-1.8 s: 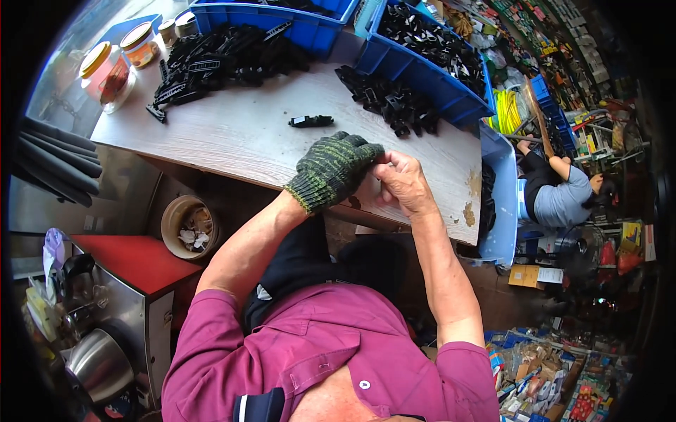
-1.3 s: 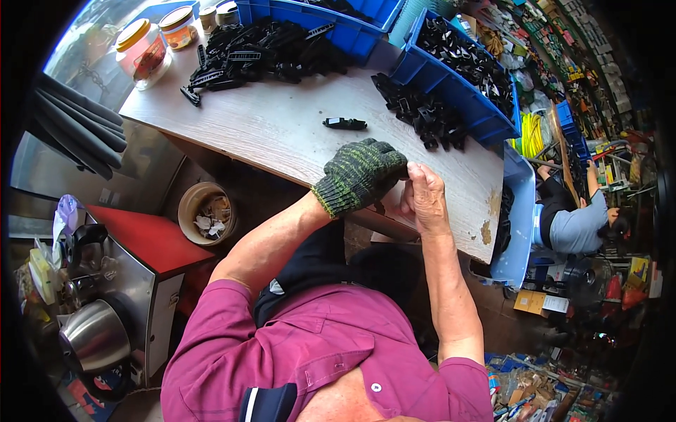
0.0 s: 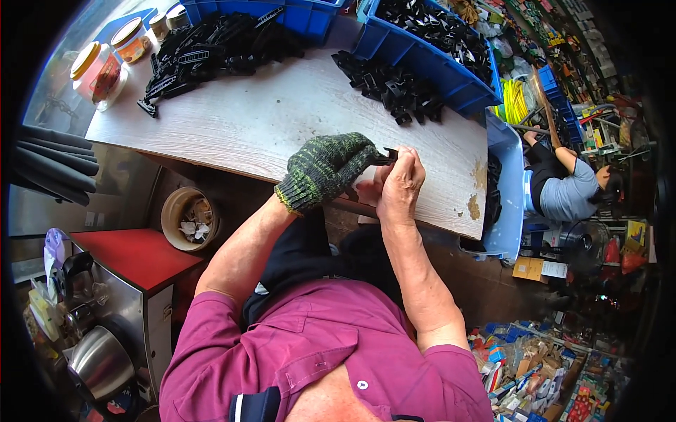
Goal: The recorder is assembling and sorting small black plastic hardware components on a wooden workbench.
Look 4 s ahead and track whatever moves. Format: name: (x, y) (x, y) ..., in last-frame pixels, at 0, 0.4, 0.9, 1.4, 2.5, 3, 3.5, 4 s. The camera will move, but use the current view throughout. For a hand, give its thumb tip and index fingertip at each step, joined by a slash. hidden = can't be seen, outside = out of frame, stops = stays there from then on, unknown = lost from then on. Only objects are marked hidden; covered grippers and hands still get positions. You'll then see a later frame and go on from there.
long black plastic latch body: (377, 159) (384, 161) (383, 159) (390, 164) (394, 166) (388, 166) stops
small black plastic clip: (392, 153) (396, 155) (398, 157) (403, 160) (401, 164) hidden hidden hidden
left hand: (367, 157)/(368, 149) (372, 160)/(373, 153) (371, 146)/(375, 135) (381, 154)/(385, 142) (386, 156)/(387, 145) (380, 163)/(377, 160) (366, 179)/(377, 165) (361, 172)/(378, 157)
right hand: (404, 148)/(390, 156) (406, 149)/(391, 155) (411, 151)/(396, 155) (418, 153)/(403, 158) (411, 155)/(399, 166) (397, 149)/(389, 166) (394, 156)/(388, 169) (400, 148)/(387, 161)

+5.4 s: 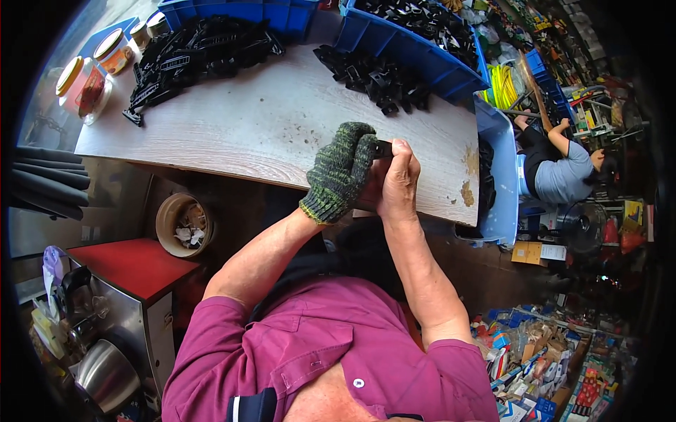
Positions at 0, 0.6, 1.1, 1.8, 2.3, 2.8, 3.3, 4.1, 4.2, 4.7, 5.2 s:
small black plastic clip: (387, 148) (404, 147) hidden hidden hidden hidden hidden hidden hidden hidden hidden
small black plastic clip: hidden hidden hidden hidden (421, 131) (410, 138) (396, 146) (392, 143) (393, 141) (393, 142) (400, 144)
long black plastic latch body: hidden hidden hidden hidden hidden hidden hidden hidden hidden (275, 102) (376, 156)
left hand: (368, 142)/(368, 131) (372, 146)/(373, 137) (387, 155)/(384, 144) (387, 159)/(385, 145) (389, 162)/(387, 147) (392, 165)/(390, 147) (391, 151)/(391, 136) (270, 68)/(254, 53) (251, 74)/(236, 61) (269, 108)/(268, 97) (359, 158)/(360, 144)
right hand: (395, 140)/(387, 159) (419, 137)/(408, 150) (445, 114)/(447, 118) (420, 111)/(421, 114) (428, 127)/(433, 133) (420, 127)/(425, 133) (400, 138)/(396, 151) (399, 131)/(394, 148) (401, 130)/(394, 147) (402, 131)/(394, 147) (412, 136)/(399, 152)

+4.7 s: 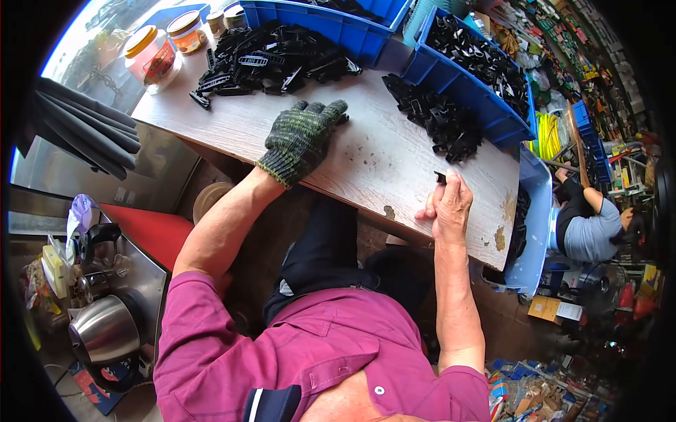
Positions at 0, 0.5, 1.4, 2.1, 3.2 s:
small black plastic clip: (440, 177) (447, 180) hidden (454, 186) hidden
long black plastic latch body: (340, 119) (424, 188) hidden (444, 183) hidden
left hand: (334, 124)/(334, 113) (409, 187)/(411, 174) (440, 192)/(441, 172) (437, 185)/(439, 179) (440, 158)/(444, 148)
right hand: (451, 169)/(440, 183) (459, 175)/(445, 188) (456, 183)/(450, 200) (443, 189)/(444, 178) (460, 163)/(456, 169)

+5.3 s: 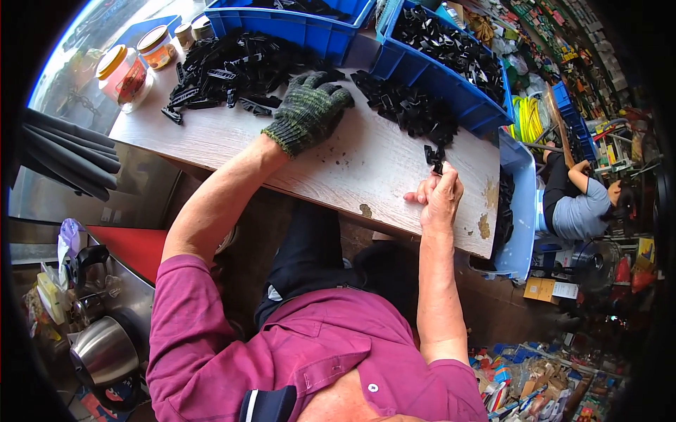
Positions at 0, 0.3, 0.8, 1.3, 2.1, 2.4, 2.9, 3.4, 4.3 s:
small black plastic clip: (438, 168) (436, 168) (433, 168) (435, 169) (432, 172) (468, 172) (510, 175) hidden hidden
long black plastic latch body: hidden hidden (343, 124) (330, 128) (422, 174) (461, 170) (505, 165) hidden hidden
long black plastic latch body: hidden hidden (357, 104) (357, 104) (357, 104) (357, 104) (364, 124) (371, 143) (366, 143)
small black plastic clip: (430, 154) (430, 154) (430, 154) (430, 154) (430, 154) (430, 154) (430, 154) (429, 154) (415, 167)
left hand: (337, 107)/(346, 94) (325, 111)/(339, 104) (336, 127)/(342, 114) (320, 131)/(316, 124) (413, 173)/(412, 164) (430, 180)/(429, 161) (359, 96)/(350, 91) (368, 149)/(361, 139) (408, 171)/(416, 156)
right hand: (448, 162)/(434, 175) (447, 162)/(431, 176) (442, 160)/(432, 176) (446, 162)/(432, 176) (444, 168)/(428, 171) (447, 169)/(438, 181) (517, 170)/(507, 178) (433, 153)/(439, 159) (423, 163)/(411, 171)

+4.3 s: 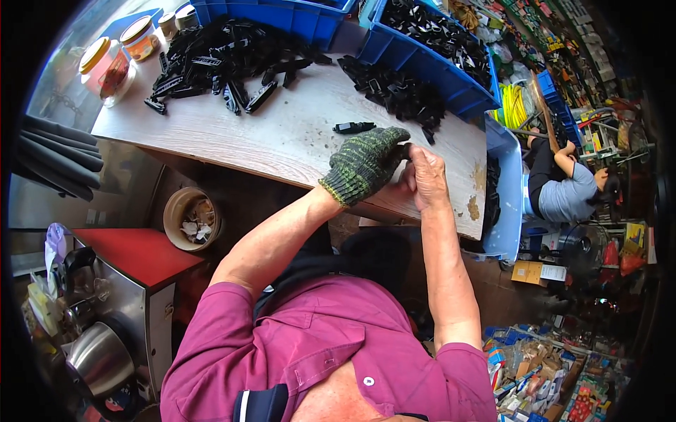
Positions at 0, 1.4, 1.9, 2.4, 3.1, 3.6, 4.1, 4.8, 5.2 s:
long black plastic latch body: (354, 128) (406, 159) (414, 164) hidden hidden hidden hidden hidden hidden
small black plastic clip: (405, 150) (417, 158) (425, 163) hidden hidden hidden hidden hidden hidden
long black plastic latch body: (261, 97) (261, 97) (261, 97) (307, 123) (317, 117) (324, 113) (352, 124) (396, 157) (389, 156)
small black plastic clip: (428, 135) (428, 135) (428, 135) (428, 135) (428, 135) (388, 147) (401, 148) (400, 154) (402, 156)
left hand: (397, 155)/(404, 139) (399, 160)/(401, 146) (369, 138)/(360, 118) (305, 118)/(293, 104) (354, 131)/(347, 107) (384, 159)/(379, 146) (344, 132)/(344, 121) (389, 152)/(389, 140) (352, 102)/(346, 77)
right hand: (411, 146)/(400, 155) (428, 150)/(416, 164) (435, 154)/(427, 167) (486, 145)/(481, 156) (427, 131)/(426, 141) (391, 138)/(387, 150) (413, 140)/(403, 157) (413, 151)/(405, 161) (411, 151)/(400, 159)

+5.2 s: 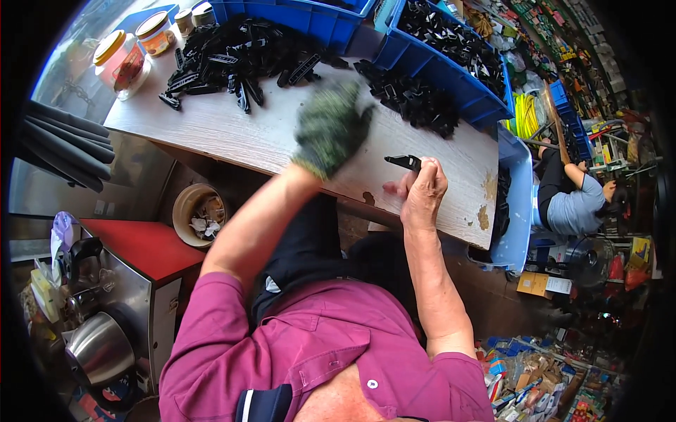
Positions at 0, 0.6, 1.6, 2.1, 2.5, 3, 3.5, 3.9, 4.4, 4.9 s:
long black plastic latch body: hidden hidden (351, 123) (349, 124) (347, 124) (347, 124) (347, 124) (355, 121) (409, 165) hidden
small black plastic clip: hidden hidden hidden (445, 136) (419, 146) (427, 146) (417, 156) (419, 157) (420, 159) hidden
left hand: (367, 107)/(362, 81) (313, 59)/(309, 42) (342, 126)/(344, 112) (368, 135)/(369, 120) (405, 158)/(406, 144) (420, 155)/(414, 161) (416, 164)/(414, 145) (353, 129)/(346, 115) (399, 162)/(398, 153) (415, 162)/(416, 149)
right hand: (424, 158)/(413, 166) (424, 155)/(412, 166) (458, 130)/(457, 141) (450, 136)/(447, 141) (423, 148)/(418, 154) (431, 150)/(416, 149) (422, 153)/(411, 160) (433, 151)/(419, 169) (433, 155)/(419, 165) (432, 159)/(426, 173)

